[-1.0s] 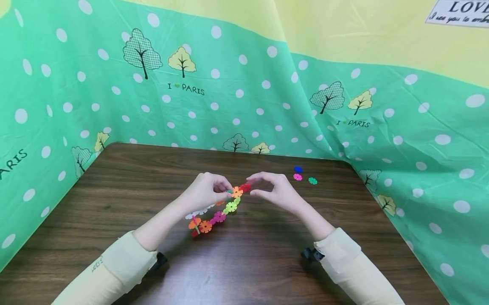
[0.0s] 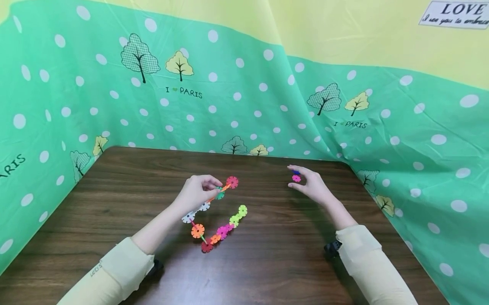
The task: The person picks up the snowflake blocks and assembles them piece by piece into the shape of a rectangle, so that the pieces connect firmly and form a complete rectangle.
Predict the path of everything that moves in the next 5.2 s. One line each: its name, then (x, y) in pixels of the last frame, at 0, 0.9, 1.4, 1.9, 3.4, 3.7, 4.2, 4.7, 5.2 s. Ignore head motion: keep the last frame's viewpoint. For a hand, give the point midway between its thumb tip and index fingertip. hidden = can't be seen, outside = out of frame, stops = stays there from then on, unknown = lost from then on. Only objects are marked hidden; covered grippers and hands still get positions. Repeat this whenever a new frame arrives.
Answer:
multicolored snowflake block frame: (216, 217) (228, 224) (231, 226) (231, 228) (232, 230) (231, 226) (234, 217) (236, 213) (237, 213)
pink snowflake block: (296, 179) (296, 179) (296, 179) (294, 182) (282, 173) (275, 171) (262, 171) (241, 179) (231, 180)
left hand: (227, 190) (226, 192) (226, 197) (223, 199) (218, 196) (219, 192) (221, 185) (225, 181) (226, 181)
right hand: (296, 176) (309, 176) (305, 178) (302, 181) (288, 174) (281, 173) (265, 173) (247, 180) (238, 182)

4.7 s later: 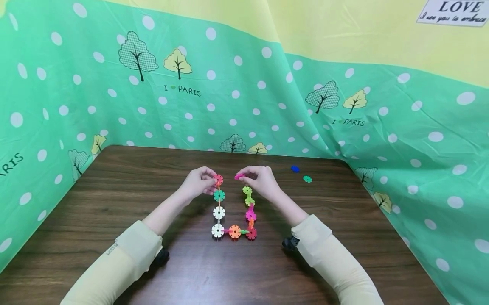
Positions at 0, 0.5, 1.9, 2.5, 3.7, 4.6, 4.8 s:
pink snowflake block: (240, 176) (230, 178) (229, 181) (229, 182) stops
right hand: (245, 178) (237, 180) (237, 182) (236, 183) (253, 178) (303, 173) (309, 174)

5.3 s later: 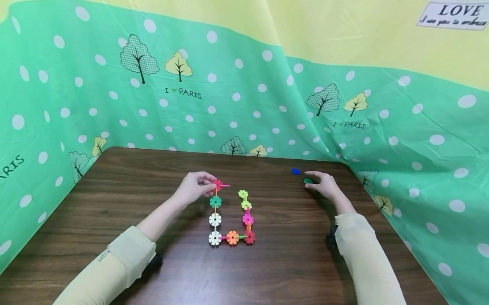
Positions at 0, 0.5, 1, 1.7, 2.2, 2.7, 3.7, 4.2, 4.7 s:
green snowflake block: (308, 180) (307, 182) (308, 185) (301, 181) (289, 175) (276, 171) (243, 182) (237, 184) (235, 186)
right hand: (314, 179) (315, 182) (315, 184) (308, 181) (296, 175) (283, 171) (248, 182) (242, 183) (240, 187)

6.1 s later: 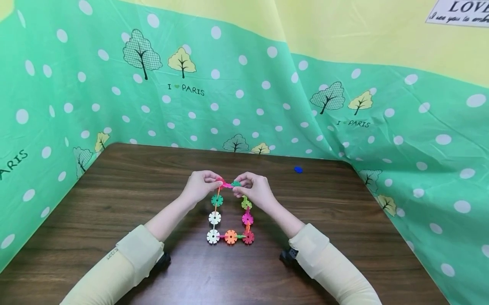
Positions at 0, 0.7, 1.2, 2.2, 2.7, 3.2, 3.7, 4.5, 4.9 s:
blue snowflake block: (299, 170) (299, 170) (299, 170) (299, 170) (299, 173) (298, 176) (298, 177) (285, 171) (278, 168)
right hand: (241, 186) (269, 175) (295, 170) (303, 173) (304, 175) (305, 176) (305, 177) (291, 171) (284, 169)

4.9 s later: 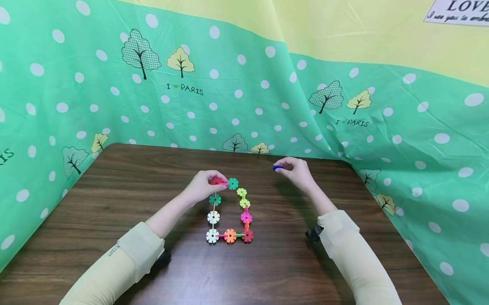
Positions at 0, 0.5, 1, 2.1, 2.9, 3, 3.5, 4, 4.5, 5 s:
blue snowflake block: (277, 168) (261, 172) (250, 181) (242, 185) (240, 184) (240, 184) (239, 184) stops
right hand: (283, 168) (268, 173) (256, 182) (248, 187) (247, 191) (248, 192) (249, 191) (252, 186) stops

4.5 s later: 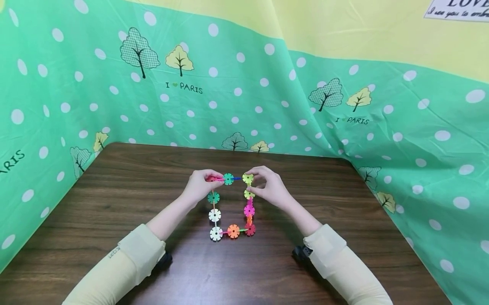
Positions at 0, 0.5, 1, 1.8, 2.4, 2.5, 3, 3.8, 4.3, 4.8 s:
multicolored snowflake block frame: (231, 206) (231, 206) (231, 205) (229, 209) (230, 210) (230, 210) (230, 212) (240, 204) (243, 199) (241, 199)
pink snowflake block: (220, 179) (221, 179) (221, 178) hidden hidden hidden hidden (242, 176) (251, 174) (250, 174)
green snowflake block: (228, 179) (229, 179) (229, 178) (227, 179) hidden hidden hidden (249, 179) (258, 177) (257, 178)
blue snowflake block: (238, 179) (238, 178) (238, 178) (236, 181) (239, 183) (239, 183) (240, 184) (257, 183) (265, 182) (263, 183)
left hand: (231, 180) (231, 180) (231, 180) (240, 180) (243, 184) (243, 184) (243, 185) (226, 186) (219, 200) (219, 208)
right hand: (253, 183) (252, 183) (252, 183) (251, 180) (253, 180) (253, 180) (253, 182) (272, 183) (279, 185) (278, 186)

